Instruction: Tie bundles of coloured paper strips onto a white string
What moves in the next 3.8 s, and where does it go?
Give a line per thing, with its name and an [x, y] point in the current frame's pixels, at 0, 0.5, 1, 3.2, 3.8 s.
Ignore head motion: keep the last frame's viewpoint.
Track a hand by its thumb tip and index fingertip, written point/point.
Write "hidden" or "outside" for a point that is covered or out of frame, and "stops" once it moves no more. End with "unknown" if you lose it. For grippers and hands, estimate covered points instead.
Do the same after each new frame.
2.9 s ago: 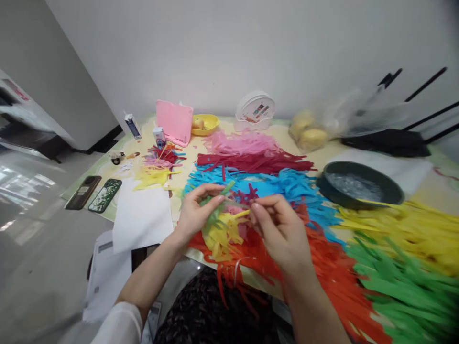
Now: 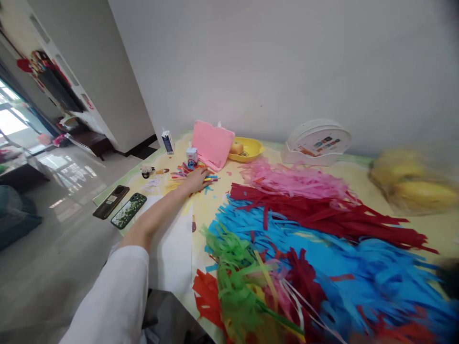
white string: hidden [303, 300] [302, 282] outside outside
green paper strip bundle: [233, 260] [233, 260] [233, 260] [234, 268] [175, 219]
left hand: [212, 182]/[211, 173] [200, 183]/[200, 169] [277, 269]/[336, 287] [225, 249]/[227, 240] [163, 221]/[167, 213]

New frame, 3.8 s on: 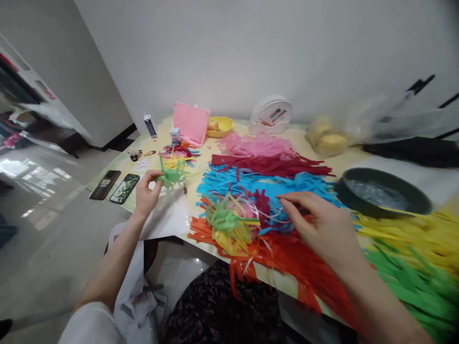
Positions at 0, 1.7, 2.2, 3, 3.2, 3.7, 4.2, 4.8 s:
white string: [267, 218] [273, 208] [260, 211] [270, 201] [268, 202] [274, 207] [259, 176] [263, 190]
green paper strip bundle: [171, 176] [188, 155] [184, 157] [196, 183] [211, 197] [211, 196] [224, 203] [220, 206]
bunch of multicoloured paper tassels: [178, 155] [180, 148] [178, 148] [214, 177] [237, 195] [243, 183] [242, 194] [240, 196]
left hand: [161, 181]/[163, 175] [190, 149]/[192, 145] [192, 148]/[189, 146] [215, 157]/[211, 143] [242, 174]/[241, 163] [234, 168]/[234, 159] [252, 172]/[246, 170] [246, 173]/[244, 171]
right hand: [281, 202]/[276, 201] [355, 226]/[349, 227] [286, 208]/[286, 214] [288, 177]/[286, 171] [264, 160]/[268, 159] [284, 158]/[284, 159] [260, 162]/[259, 163] [259, 177]/[261, 185]

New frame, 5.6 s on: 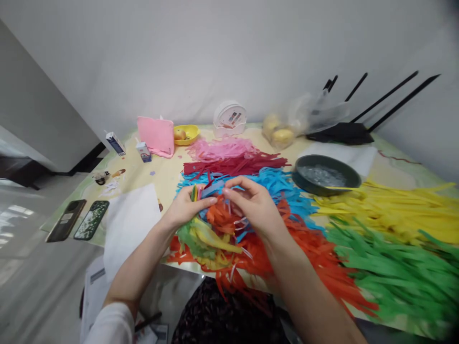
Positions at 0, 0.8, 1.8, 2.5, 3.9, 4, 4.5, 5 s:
white string: [229, 204] [212, 198] [238, 191] [210, 202] [219, 216] [219, 216] [219, 220] [219, 202]
right hand: [224, 188]/[230, 189] [211, 196]/[208, 196] [245, 174]/[250, 175] [208, 192]/[207, 193] [205, 194]/[204, 190] [207, 194]/[205, 190] [204, 195]/[204, 190] [217, 188]/[223, 187]

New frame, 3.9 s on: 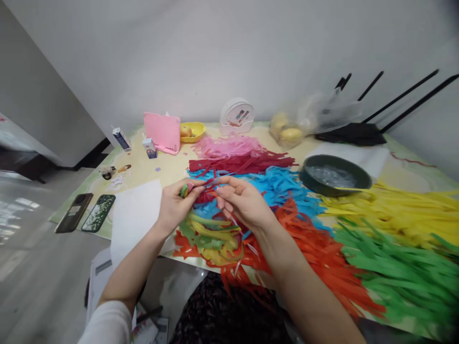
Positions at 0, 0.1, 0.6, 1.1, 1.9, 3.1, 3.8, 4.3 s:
white string: [228, 210] [228, 210] [229, 215] [229, 197] [226, 191] [222, 206] [247, 185] [224, 211]
green paper strip bundle: [188, 226] [189, 227] [185, 224] [187, 227] [179, 214] [187, 233] [184, 229] [179, 224]
bunch of multicoloured paper tassels: [206, 212] [206, 213] [206, 216] [208, 220] [195, 212] [208, 227] [204, 225] [202, 222]
left hand: [203, 188]/[206, 185] [204, 189]/[207, 185] [209, 192]/[209, 190] [214, 197]/[211, 197] [204, 189]/[200, 179] [209, 196]/[210, 192] [209, 198]/[212, 198] [207, 200]/[204, 194]
right hand: [215, 188]/[213, 185] [217, 188]/[213, 185] [214, 189]/[213, 185] [228, 182]/[233, 182] [224, 175]/[225, 170] [220, 193]/[223, 197] [275, 164]/[277, 169] [211, 185]/[215, 189]

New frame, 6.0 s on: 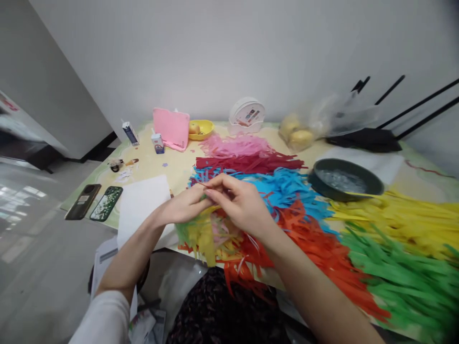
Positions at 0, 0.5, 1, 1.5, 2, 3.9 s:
white string: [247, 241] [212, 203] [210, 201] [211, 199] [211, 199] [295, 223]
green paper strip bundle: [185, 227] [189, 204] [192, 203] [192, 204] [196, 191] [187, 217]
bunch of multicoloured paper tassels: [208, 229] [208, 230] [208, 230] [208, 230] [208, 230] [196, 239]
left hand: [223, 200]/[226, 204] [199, 191]/[197, 182] [202, 194]/[201, 185] [204, 193]/[203, 185] [203, 193]/[204, 186] [200, 200]/[204, 189]
right hand: [208, 191]/[207, 191] [207, 191]/[213, 197] [205, 192]/[212, 201] stops

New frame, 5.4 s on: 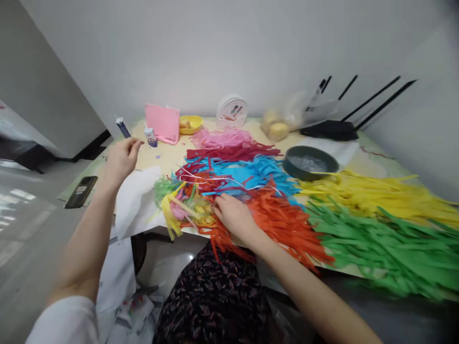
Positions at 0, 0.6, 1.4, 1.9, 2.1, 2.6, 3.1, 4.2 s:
white string: [208, 179] [211, 181] [212, 168] [238, 196] [248, 192] [248, 182] [244, 191] [240, 179]
green paper strip bundle: [165, 189] [164, 199] [211, 206] [203, 207] [208, 209] [207, 185] [237, 172] hidden
bunch of multicoloured paper tassels: [183, 204] [187, 207] [250, 228] [229, 230] [232, 228] [234, 207] [232, 219] [234, 228]
right hand: [212, 207]/[214, 211] [227, 181]/[231, 186] [328, 182]/[325, 184] [274, 182]/[275, 186] [280, 182]/[282, 186] [292, 185]/[293, 192] [247, 180]/[251, 186] [243, 176]/[242, 180]

